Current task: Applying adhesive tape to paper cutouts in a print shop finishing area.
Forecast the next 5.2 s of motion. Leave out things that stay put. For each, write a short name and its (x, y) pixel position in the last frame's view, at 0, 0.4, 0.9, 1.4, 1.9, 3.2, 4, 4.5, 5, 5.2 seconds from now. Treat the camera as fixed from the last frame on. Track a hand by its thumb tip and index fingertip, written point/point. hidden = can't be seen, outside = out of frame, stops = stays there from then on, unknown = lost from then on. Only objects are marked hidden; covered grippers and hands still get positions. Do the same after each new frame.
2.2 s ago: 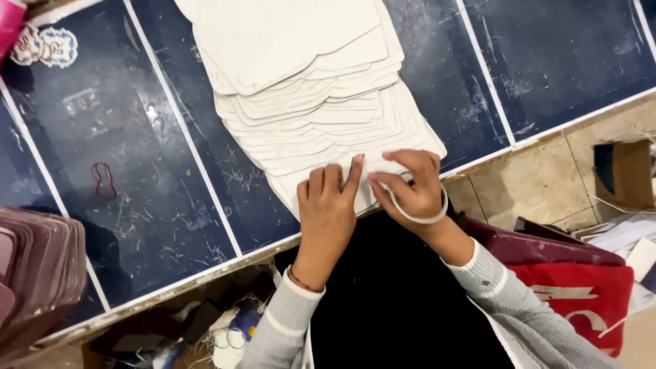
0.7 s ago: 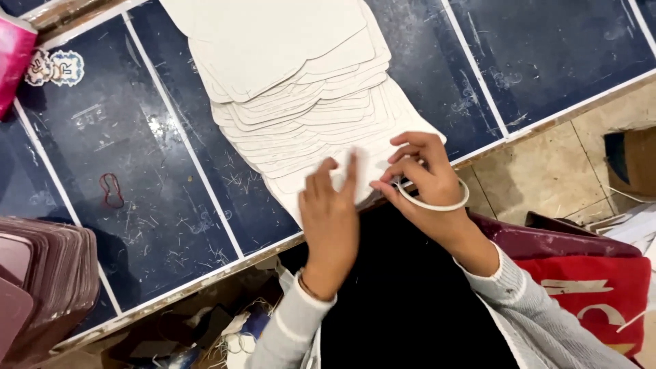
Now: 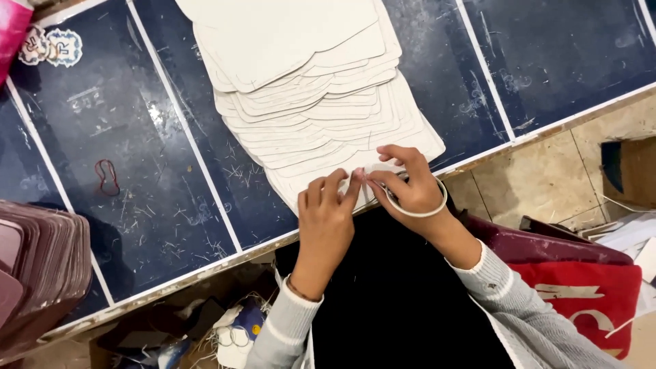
thin white tape roll: (416, 197) (392, 215) (394, 216) (425, 193) (419, 186) (406, 179) (359, 206) (408, 183) (410, 194) (413, 207)
left hand: (338, 197)/(359, 178) (312, 207)/(307, 170) (325, 215)/(299, 175) (374, 205)/(359, 157) (319, 171)/(335, 141) (330, 185)/(347, 161) (307, 197)/(284, 157) (308, 197)/(288, 160) (338, 204)/(356, 180) (339, 201)/(355, 174)
right hand: (370, 176)/(372, 176) (343, 209)/(347, 204) (344, 202)/(349, 197) (378, 181)/(391, 178) (373, 169)/(378, 169) (361, 159)/(360, 157) (310, 197)/(314, 196) (360, 173)/(372, 172) (367, 175)/(370, 174) (369, 186)/(370, 183)

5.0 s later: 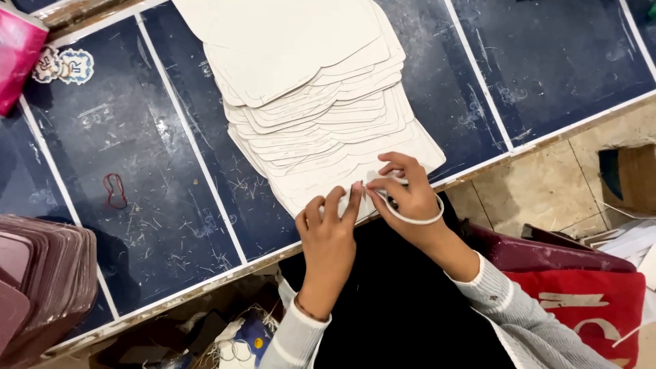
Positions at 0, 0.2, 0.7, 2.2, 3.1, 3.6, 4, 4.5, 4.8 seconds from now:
thin white tape roll: (412, 204) (415, 217) (384, 235) (441, 198) (443, 198) (424, 200) (412, 227) (388, 235) (428, 200)
white paper cutout: hidden hidden (361, 189) (361, 189) (363, 167) hidden hidden hidden hidden
left hand: (341, 215)/(359, 191) (342, 212)/(357, 185) (329, 230)/(311, 195) (330, 228)/(311, 190) (322, 169)/(350, 132) (341, 216)/(357, 190) (315, 221)/(323, 180) (332, 224)/(307, 189) (330, 223)/(311, 189)
right hand: (369, 186)/(372, 185) (371, 197)/(373, 194) (335, 226)/(341, 225) (389, 192)/(398, 190) (376, 171)/(391, 173) (375, 184)/(378, 180) (365, 211)/(368, 207) (339, 222)/(343, 220) (380, 193)/(390, 192)

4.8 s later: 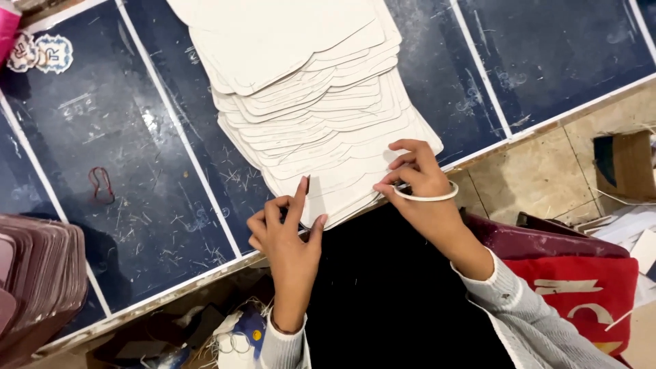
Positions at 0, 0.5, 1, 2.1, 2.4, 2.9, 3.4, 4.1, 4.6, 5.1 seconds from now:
thin white tape roll: (424, 191) (433, 193) (420, 189) (388, 225) (382, 230) (431, 190) (436, 196) (423, 169) (399, 172) (390, 203)
white paper cutout: hidden hidden hidden (357, 180) (357, 180) (357, 180) (361, 169) (340, 151) (337, 148) hidden
left hand: (325, 216)/(305, 181) (336, 177)/(342, 150) (337, 210)/(351, 187) (316, 223)/(302, 189) (327, 221)/(300, 183) (329, 222)/(305, 183) (344, 185)/(356, 154) (281, 181)/(306, 143) (299, 183)/(317, 160) (313, 188)/(335, 164)
right hand: (375, 184)/(386, 183) (370, 172)/(382, 171) (370, 175)/(372, 172) (339, 221)/(341, 216) (331, 221)/(335, 218) (379, 183)/(392, 182) (378, 175)/(390, 176) (362, 152)/(368, 152) (355, 160)/(355, 155) (346, 183)/(346, 179)

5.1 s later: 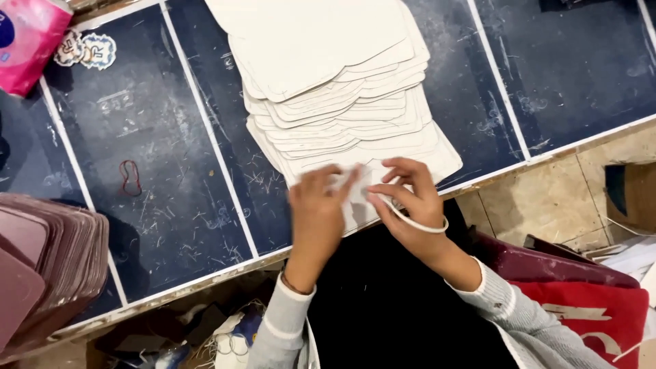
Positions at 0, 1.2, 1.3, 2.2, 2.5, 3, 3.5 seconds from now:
thin white tape roll: (412, 214) (422, 200) (424, 199) (413, 204) (436, 229) (316, 289) outside
left hand: (334, 195)/(358, 173) (325, 210)/(303, 175) (324, 210)/(303, 176) (355, 220)/(372, 202) (364, 213)/(376, 174) (305, 272)/(299, 219) outside
right hand: (369, 192)/(370, 188) (373, 209)/(377, 200) (376, 206)/(382, 198) (379, 189)/(384, 188) (398, 224)/(394, 214) (356, 296)/(334, 269) (342, 273)/(328, 260)

